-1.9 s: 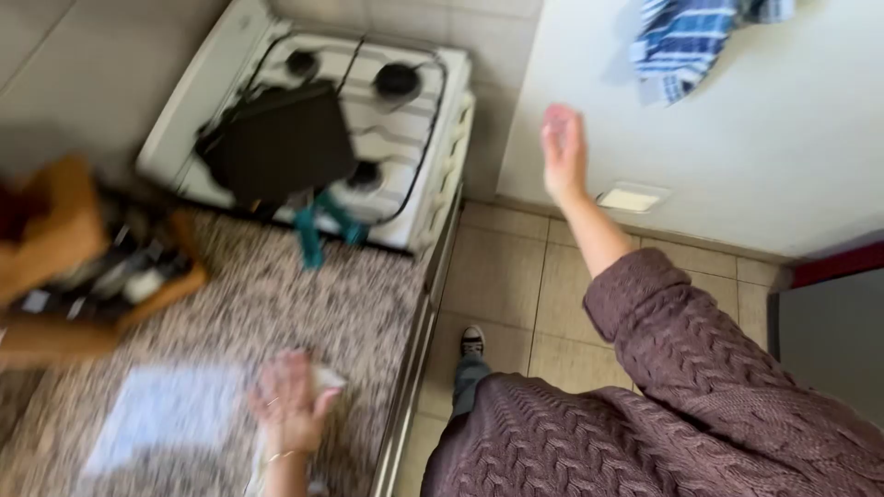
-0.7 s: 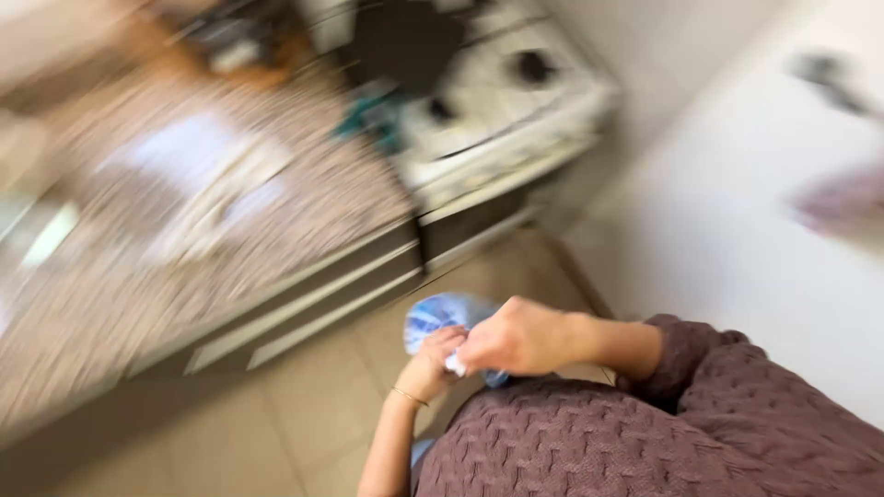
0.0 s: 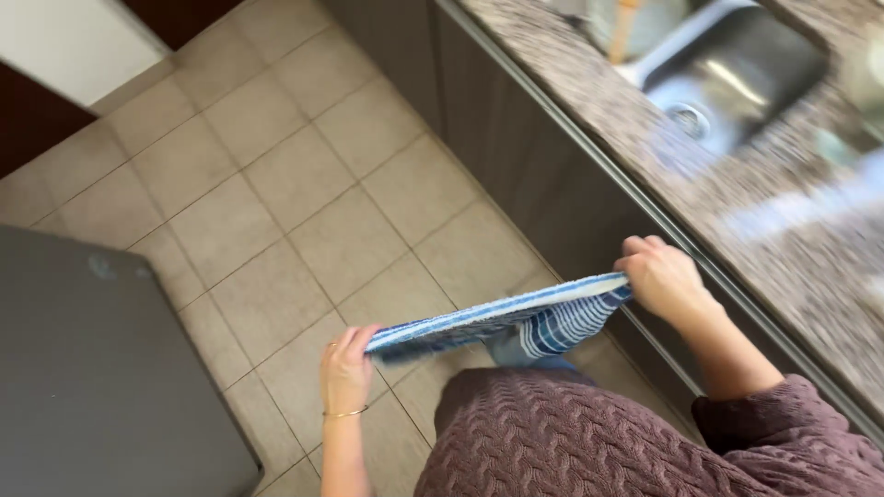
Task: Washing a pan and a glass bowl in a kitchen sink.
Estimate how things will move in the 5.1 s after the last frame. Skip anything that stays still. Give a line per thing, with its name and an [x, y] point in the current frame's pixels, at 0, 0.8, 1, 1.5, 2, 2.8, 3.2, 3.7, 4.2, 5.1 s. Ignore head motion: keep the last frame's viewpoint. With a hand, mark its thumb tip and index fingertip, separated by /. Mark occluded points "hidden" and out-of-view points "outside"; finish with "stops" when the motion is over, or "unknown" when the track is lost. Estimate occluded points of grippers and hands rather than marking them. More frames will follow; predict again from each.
blue and white striped towel: [511, 320] [20, 18] outside outside outside outside outside hidden hidden hidden
left hand: [366, 353]/[379, 330] outside [59, 29]/outside [225, 15]/[245, 3] [243, 22]/outside [257, 19]/[279, 31] [369, 56]/[387, 64] [502, 32]/[499, 31] [531, 77]/[513, 69] [508, 38]/[510, 52]
right hand: [630, 276]/[621, 277] outside outside outside outside [265, 48]/[276, 44] [356, 44]/[371, 31] [533, 70]/[541, 58] outside outside

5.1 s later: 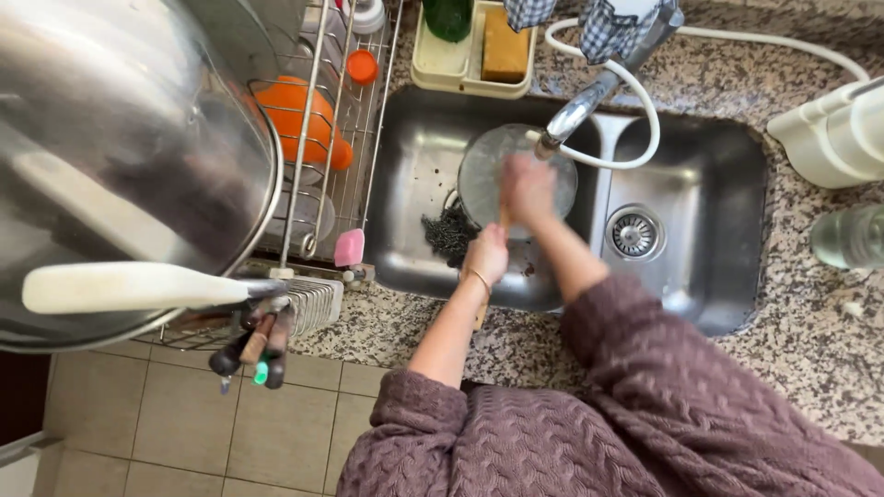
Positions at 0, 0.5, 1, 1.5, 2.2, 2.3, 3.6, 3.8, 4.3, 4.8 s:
slotted wooden spatula: [497, 235] [496, 225] [498, 213] [493, 194] [472, 199] [475, 192] [472, 180] [475, 180] [483, 187] [490, 207]
green scouring sponge: hidden hidden hidden [538, 177] hidden hidden hidden hidden [561, 158] [563, 205]
left hand: [499, 224]/[501, 230] [508, 222]/[506, 230] [507, 212]/[510, 220] [497, 207]/[491, 207] [482, 211]/[484, 211] [485, 209]/[485, 210] [485, 199]/[483, 202] [488, 197]/[483, 201] [495, 198]/[489, 202] [491, 213]/[484, 217]
right hand: [508, 175]/[509, 170] [511, 185]/[510, 180] [520, 195]/[524, 189] [542, 200]/[541, 179] [533, 182]/[529, 175] [536, 176]/[534, 170] [533, 176]/[532, 171] [533, 173]/[532, 166] [571, 176]/[575, 170] [576, 190]/[570, 194]

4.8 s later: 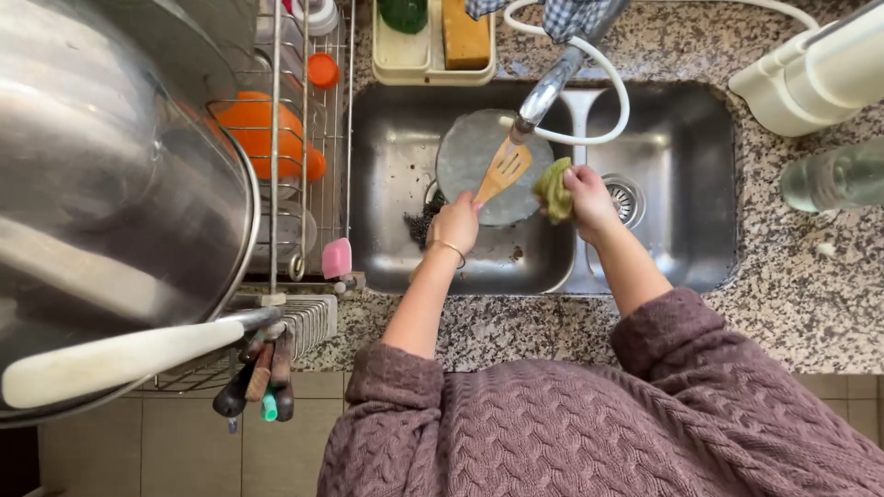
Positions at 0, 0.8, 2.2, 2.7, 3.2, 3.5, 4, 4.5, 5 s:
slotted wooden spatula: [479, 200] [474, 195] [471, 188] [470, 193] [473, 179] [467, 190] [450, 191] [462, 187] [473, 172]
green scouring sponge: [554, 189] [530, 146] [518, 148] [521, 150] [622, 154] [641, 180] [561, 170] [537, 188] [561, 194]
left hand: [477, 201]/[470, 205] [476, 197]/[466, 200] [473, 190]/[465, 194] [473, 192]/[465, 196] [472, 180]/[467, 186] [469, 192]/[466, 205] [449, 194]/[445, 198] [463, 189]/[458, 195] [473, 173]/[466, 180]
right hand: [562, 168]/[556, 172] [513, 135]/[528, 126] [506, 151]/[518, 132] [510, 151]/[518, 136] [604, 168]/[621, 154] [628, 192]/[646, 176] [548, 173]/[558, 154] [518, 197]/[534, 167] [544, 199]/[563, 178]

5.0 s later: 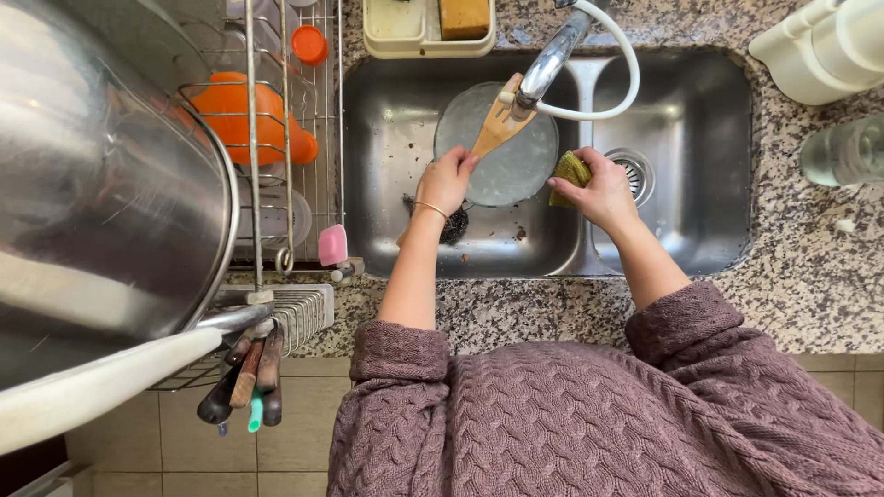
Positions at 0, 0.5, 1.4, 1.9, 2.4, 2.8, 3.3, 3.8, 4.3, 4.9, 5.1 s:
slotted wooden spatula: [475, 155] [475, 156] [470, 162] [455, 174] [465, 180] [471, 173] [547, 190] [503, 171] [451, 176] [493, 170] [496, 186]
green scouring sponge: [569, 177] [563, 178] [601, 194] [630, 211] [633, 213] [638, 213] [679, 232] [673, 231] [661, 213] [503, 149] [533, 166]
left hand: [476, 156]/[468, 164] [476, 156]/[469, 164] [470, 167]/[473, 154] [464, 190]/[459, 177] [470, 193]/[474, 199] [479, 186]/[483, 194] [559, 198]/[550, 200] [513, 189]/[512, 186] [470, 185]/[459, 186] [497, 184]/[496, 177] [501, 197]/[494, 185]
right hand: [551, 183]/[571, 159] [545, 184]/[566, 162] [584, 197]/[604, 181] [615, 212]/[634, 194] [619, 218]/[638, 198] [626, 222]/[641, 202] [670, 233]/[689, 224] [665, 232]/[680, 219] [652, 215]/[667, 201] [510, 159]/[504, 147] [579, 111]/[579, 102]

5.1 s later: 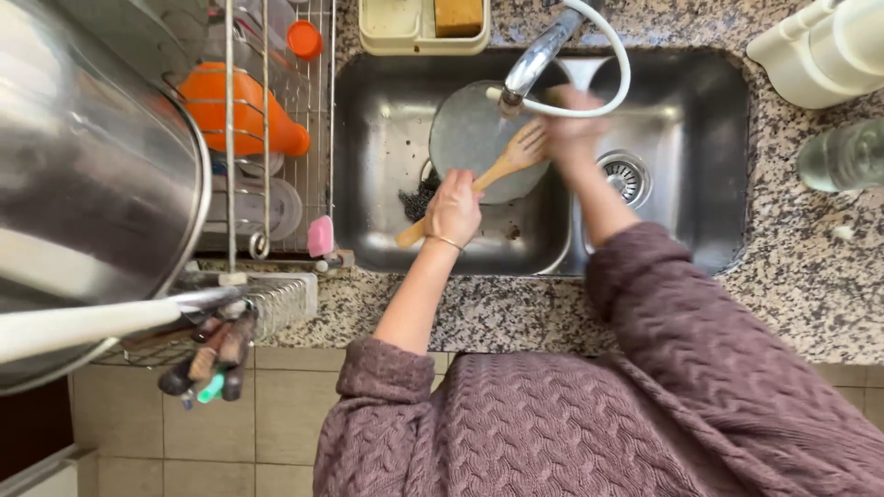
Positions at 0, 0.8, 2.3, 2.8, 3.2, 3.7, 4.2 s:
slotted wooden spatula: [481, 182] [455, 147] hidden hidden hidden [133, 449] [133, 449]
green scouring sponge: [506, 155] [622, 202] stops
left hand: [478, 190]/[472, 179] [473, 148]/[478, 155] unknown
right hand: [552, 106]/[551, 98] [508, 128]/[502, 120] unknown

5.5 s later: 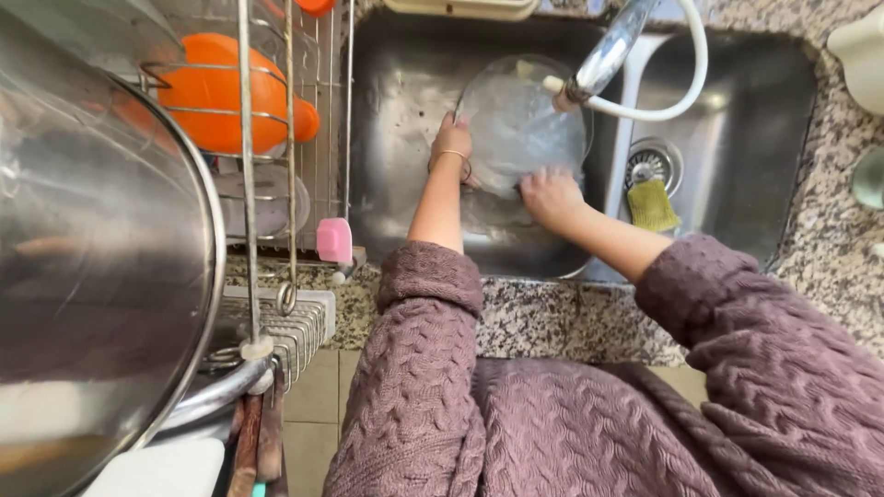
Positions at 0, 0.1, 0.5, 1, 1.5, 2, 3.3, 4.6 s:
green scouring sponge: [651, 204] [651, 204] [651, 204] [651, 204] [651, 204] [651, 204] [651, 204] [644, 186]
clear glass bowl: [525, 127] [527, 137] [500, 164] [508, 158] [524, 156] [542, 157] [526, 191] [548, 235]
dark steel wool scrubber: [529, 186] [532, 183] [544, 168] [495, 208] [557, 180] [491, 147] [460, 166] [546, 145]
left hand: [463, 123]/[455, 118] [464, 130]/[457, 126] [444, 132]/[444, 120] [448, 145]/[437, 126] [464, 140]/[456, 116] [470, 121]/[488, 148] [419, 187]/[406, 127] [420, 209]/[421, 147]
right hand: [525, 208]/[524, 193] [507, 204]/[505, 196] [546, 185]/[528, 175] [507, 218]/[493, 196] [555, 193]/[546, 182] [462, 189]/[492, 130] [456, 188]/[469, 144] [636, 200]/[653, 176]

